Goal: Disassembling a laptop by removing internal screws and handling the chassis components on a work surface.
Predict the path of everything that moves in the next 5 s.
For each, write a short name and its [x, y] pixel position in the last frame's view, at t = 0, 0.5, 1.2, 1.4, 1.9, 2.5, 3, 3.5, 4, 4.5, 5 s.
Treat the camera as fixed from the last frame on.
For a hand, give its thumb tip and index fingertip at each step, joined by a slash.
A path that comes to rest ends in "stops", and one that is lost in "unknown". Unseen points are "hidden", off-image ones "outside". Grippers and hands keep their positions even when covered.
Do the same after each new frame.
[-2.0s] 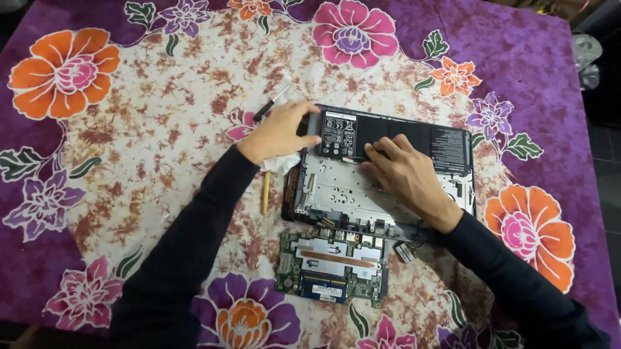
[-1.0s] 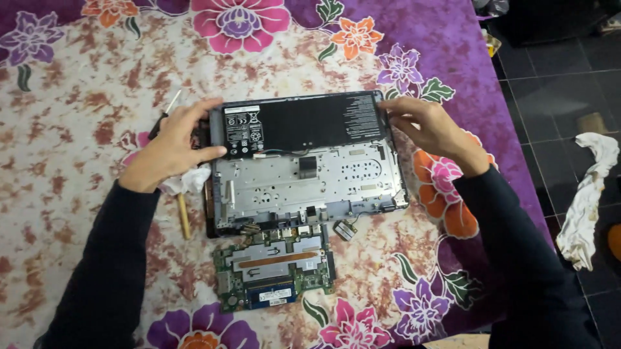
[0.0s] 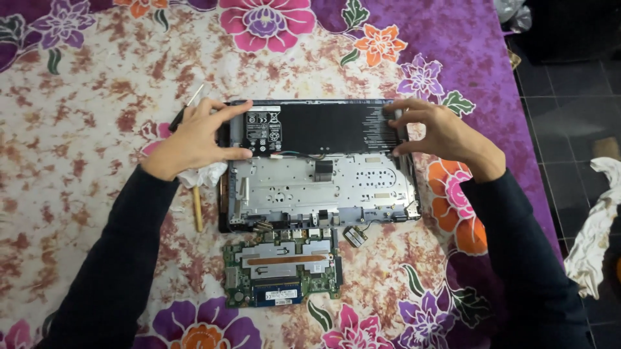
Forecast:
red-handled screwdriver: hidden hidden hidden [196, 159] [196, 159] [196, 159] [196, 159] [200, 139] [179, 113] [258, 120] [273, 128]
left hand: [252, 161]/[251, 107] [255, 158]/[249, 109] [248, 152]/[257, 100] [247, 145]/[257, 102] [249, 140]/[257, 110] [249, 143]/[257, 106] [249, 144]/[256, 109] [211, 145]/[196, 139] [189, 125]/[185, 118] [269, 124]/[269, 110] [268, 126]/[260, 106]
right hand: [392, 157]/[390, 128] [394, 156]/[392, 128] [397, 150]/[378, 108] [397, 150]/[378, 110] [397, 149]/[375, 109] [398, 151]/[376, 111] [398, 150]/[376, 111] [397, 151]/[376, 109] [399, 148]/[374, 105] [292, 142]/[274, 131] [286, 140]/[284, 136]

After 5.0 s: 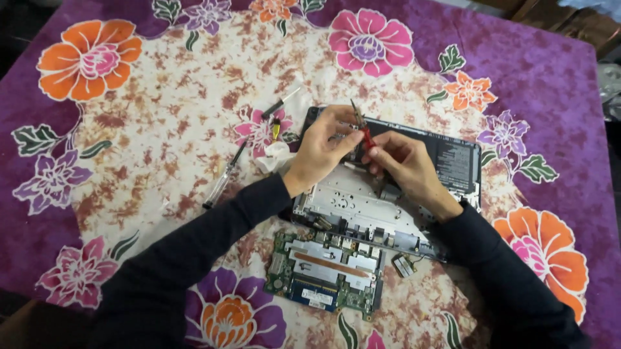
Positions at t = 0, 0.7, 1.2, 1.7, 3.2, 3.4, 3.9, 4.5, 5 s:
red-handled screwdriver: [367, 136] [365, 136] [363, 137] [380, 125] [395, 125] [398, 130] [394, 125] [346, 118] [340, 122]
left hand: [361, 133]/[358, 114] [356, 132]/[354, 123] [348, 127]/[351, 125] [331, 117]/[336, 118] [338, 121]/[345, 119] [327, 112]/[335, 109] [340, 148]/[350, 115] [334, 139]/[347, 116] [333, 141]/[346, 117]
right hand: [369, 152]/[366, 147] [370, 156]/[366, 150] [367, 160]/[366, 154] [390, 138]/[385, 134] [412, 124]/[405, 120] [424, 118]/[407, 122] [418, 107]/[401, 116] [364, 104]/[354, 108] [353, 110]/[346, 113]

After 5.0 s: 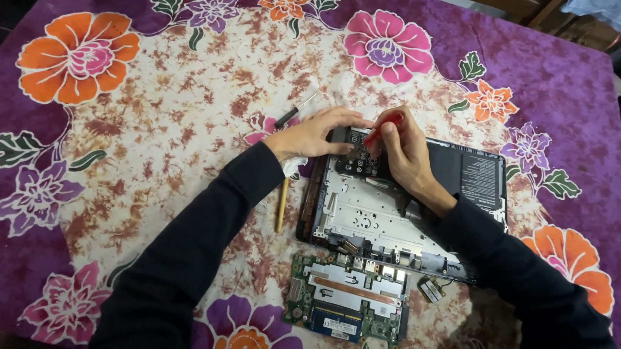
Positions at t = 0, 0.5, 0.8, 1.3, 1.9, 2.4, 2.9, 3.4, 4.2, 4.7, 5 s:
red-handled screwdriver: [374, 138] [371, 138] [370, 139] [369, 142] [355, 139] [354, 136] [368, 133] [361, 141] [356, 131] [358, 138] [360, 139]
left hand: [355, 154]/[368, 127] [358, 151]/[370, 126] [358, 152]/[368, 125] [359, 151]/[368, 126] [353, 149]/[366, 125] [333, 162]/[347, 142] [368, 162]/[353, 146] [358, 161]/[359, 153] [356, 150]/[350, 142] [362, 163]/[356, 151] [363, 160]/[356, 150]
right hand: [386, 123]/[376, 126] [385, 124]/[374, 126] [383, 129]/[372, 130] [380, 141]/[370, 136] [348, 141]/[353, 138] [341, 135]/[351, 140] [354, 133]/[370, 139] [351, 148]/[356, 144] [337, 132]/[356, 134] [350, 142]/[356, 141] [343, 143]/[370, 144]

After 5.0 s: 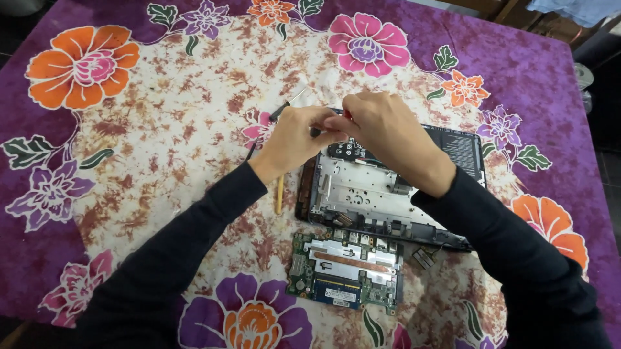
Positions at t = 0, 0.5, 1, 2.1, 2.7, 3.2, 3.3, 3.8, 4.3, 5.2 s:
red-handled screwdriver: [345, 118] [345, 123] [347, 119] [347, 116] [338, 109] [338, 122] [337, 122] [343, 115] [330, 115] [333, 118]
left hand: [349, 137]/[343, 129] [349, 137]/[327, 102] [347, 132]/[330, 109] [349, 134]/[346, 124] [342, 131]/[340, 122] [349, 138]/[342, 122] [347, 137]/[338, 121] [347, 132]/[342, 125] [341, 134]/[337, 128] [344, 134]/[334, 125]
right hand: [331, 123]/[355, 123] [328, 109]/[364, 132] [348, 120]/[354, 113] [341, 123]/[352, 120] [331, 112]/[332, 106] [336, 114]/[350, 115] [334, 116]/[350, 115] [332, 115]/[337, 105] [319, 120]/[336, 127] [328, 115]/[347, 117]

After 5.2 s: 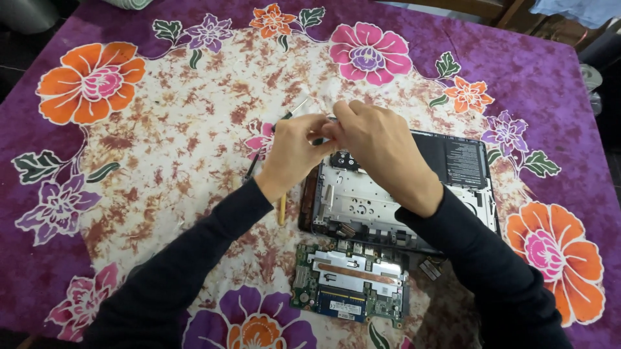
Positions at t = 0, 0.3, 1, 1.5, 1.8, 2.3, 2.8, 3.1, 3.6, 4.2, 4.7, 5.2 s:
red-handled screwdriver: [334, 129] [342, 129] [347, 129] [342, 129] [345, 130] [337, 129] [345, 131] [338, 134] [342, 135] [346, 129] stops
left hand: [345, 144]/[336, 136] [346, 142]/[341, 138] [352, 147]/[346, 135] [349, 144]/[341, 136] [347, 146]/[342, 140] [347, 145]/[337, 139] [349, 145]/[346, 138] stops
right hand: [329, 127]/[348, 128] [334, 131]/[353, 128] [342, 141]/[352, 141] [334, 146]/[339, 128] [340, 137]/[350, 131] [336, 125]/[353, 130] [338, 132]/[351, 133] [336, 128]/[352, 134] [336, 128]/[359, 130] [339, 131]/[350, 132] [335, 135]/[343, 130] [340, 129]/[348, 131]

